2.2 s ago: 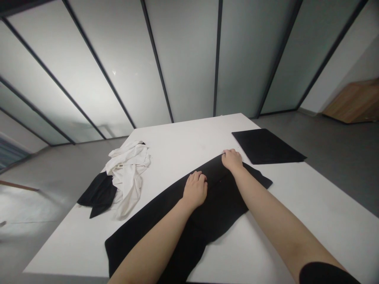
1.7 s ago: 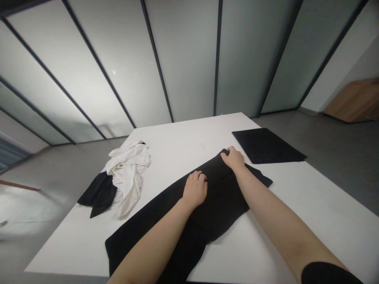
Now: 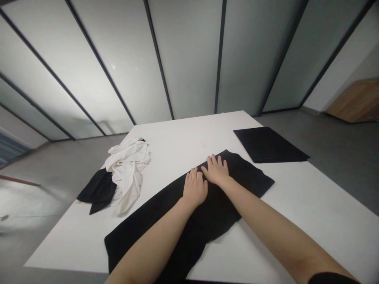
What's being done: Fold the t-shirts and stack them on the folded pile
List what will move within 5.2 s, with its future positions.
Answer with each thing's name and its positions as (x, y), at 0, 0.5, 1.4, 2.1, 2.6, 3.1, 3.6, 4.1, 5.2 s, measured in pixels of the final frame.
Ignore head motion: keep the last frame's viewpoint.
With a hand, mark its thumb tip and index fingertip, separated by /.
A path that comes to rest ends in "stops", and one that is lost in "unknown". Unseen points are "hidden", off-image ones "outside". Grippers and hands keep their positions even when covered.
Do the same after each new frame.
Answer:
black t-shirt: (192, 219) (192, 219) (195, 219) (195, 217) (193, 205) (199, 202) (195, 192) (196, 174) (192, 168)
left hand: (204, 181)/(202, 177) (206, 183)/(200, 172) (196, 210)/(196, 189) (197, 194)/(191, 178) (198, 176)/(189, 165) (198, 189)/(188, 174) (191, 194)/(185, 182) (192, 192)/(189, 179) (199, 227)/(192, 216)
right hand: (202, 166)/(208, 157) (202, 166)/(209, 157) (211, 206)/(213, 188) (201, 184)/(199, 169) (199, 168)/(194, 158) (186, 172)/(189, 163) (186, 167)/(190, 158) (186, 156)/(186, 148) (206, 224)/(199, 196)

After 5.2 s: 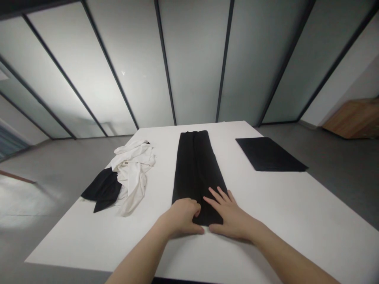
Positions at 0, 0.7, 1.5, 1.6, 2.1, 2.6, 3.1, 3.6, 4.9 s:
black t-shirt: (197, 172) (199, 168) (199, 166) (199, 165) (200, 168) (202, 180) (203, 184) (202, 185) (206, 200)
left hand: (203, 230)/(196, 218) (196, 221)/(198, 214) (181, 193)/(180, 193) (182, 184)/(181, 184) (187, 203)/(193, 201) (195, 232)/(200, 235) (213, 250)/(201, 236) (211, 253)/(206, 250) (217, 266)/(209, 269)
right hand: (210, 228)/(203, 200) (220, 209)/(208, 206) (221, 182)/(220, 182) (222, 180)/(222, 181) (230, 193)/(233, 191) (240, 223)/(233, 218) (231, 250)/(224, 240) (229, 258)/(225, 250) (225, 277)/(227, 272)

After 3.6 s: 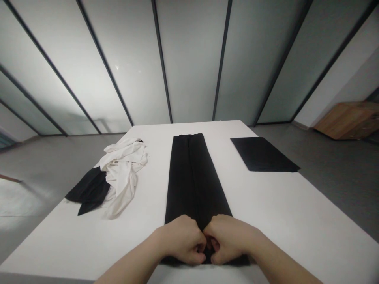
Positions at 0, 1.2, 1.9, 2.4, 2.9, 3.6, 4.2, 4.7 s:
black t-shirt: (194, 185) (196, 202) (196, 202) (196, 202) (196, 202) (197, 206) (197, 211) (197, 219)
left hand: (200, 258)/(195, 254) (204, 273)/(196, 275) (180, 187)/(177, 178) (175, 180)/(174, 179) (176, 176)/(178, 175) (174, 176)/(175, 176) (178, 195)/(177, 197) (177, 182)/(175, 174)
right hand: (218, 262)/(215, 254) outside/(215, 279) (211, 192)/(208, 184) (215, 185)/(211, 181) (214, 180)/(210, 175) (217, 181)/(215, 179) (221, 209)/(220, 211) (216, 183)/(214, 177)

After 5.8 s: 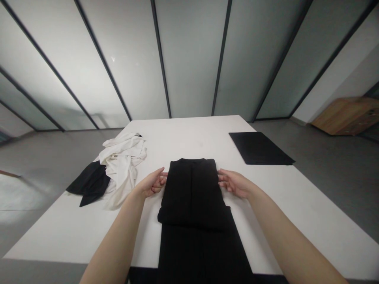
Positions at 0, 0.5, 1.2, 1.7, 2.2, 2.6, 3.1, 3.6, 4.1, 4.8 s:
black t-shirt: (195, 215) (195, 214) (196, 210) (197, 213) (197, 215) (197, 215) (197, 214) (198, 218) (195, 193) (191, 167)
left hand: (165, 168)/(167, 175) (170, 167)/(179, 169) (159, 161)/(165, 171) (173, 170)/(172, 171) unknown
right hand: (218, 171)/(217, 174) (213, 168)/(204, 172) (222, 165)/(215, 172) (212, 176)/(212, 164) (214, 175)/(213, 178) (211, 181)/(209, 179) (213, 181)/(208, 177) (209, 182)/(206, 186) (205, 153)/(199, 155) (206, 157)/(201, 158)

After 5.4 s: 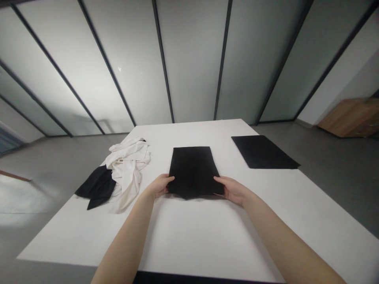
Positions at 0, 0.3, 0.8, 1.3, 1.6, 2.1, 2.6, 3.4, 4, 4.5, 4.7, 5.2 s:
black t-shirt: (194, 172) (194, 172) (192, 160) (193, 167) stops
left hand: (177, 178)/(178, 177) (180, 173)/(181, 172) (175, 142)/(175, 140) (175, 170)/(170, 165) (175, 178)/(172, 170) (172, 192)/(175, 185) (168, 190)/(170, 187) stops
right hand: (212, 179)/(209, 178) (211, 173)/(207, 173) (211, 143)/(206, 142) (210, 173)/(212, 164) (211, 180)/(211, 173) (215, 184)/(212, 181) (214, 189)/(215, 188) (218, 191)/(216, 190) stops

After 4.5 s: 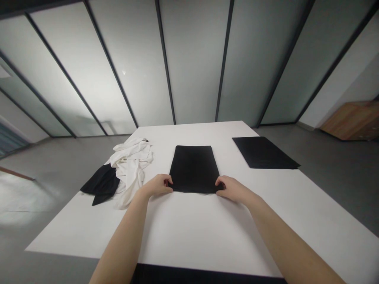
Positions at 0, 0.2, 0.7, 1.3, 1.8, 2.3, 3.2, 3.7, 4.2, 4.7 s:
black t-shirt: (194, 168) (194, 168) (194, 168) (194, 168) (195, 168) (195, 168) (195, 168) (197, 179) (203, 208) (203, 208)
left hand: (169, 191)/(171, 187) (169, 190)/(171, 187) (170, 190)/(171, 187) (175, 188)/(172, 187) (170, 191)/(173, 185) (173, 192)/(173, 189) (183, 191)/(185, 188) (186, 205)/(187, 205) (199, 191)/(201, 182) (197, 171)/(195, 171)
right hand: (218, 192)/(215, 187) (219, 192)/(215, 187) (219, 192)/(216, 187) (219, 192)/(216, 187) (219, 191)/(216, 187) (222, 191)/(219, 188) (211, 192)/(206, 186) (215, 203)/(216, 204) (203, 191)/(198, 184) (199, 169)/(194, 167)

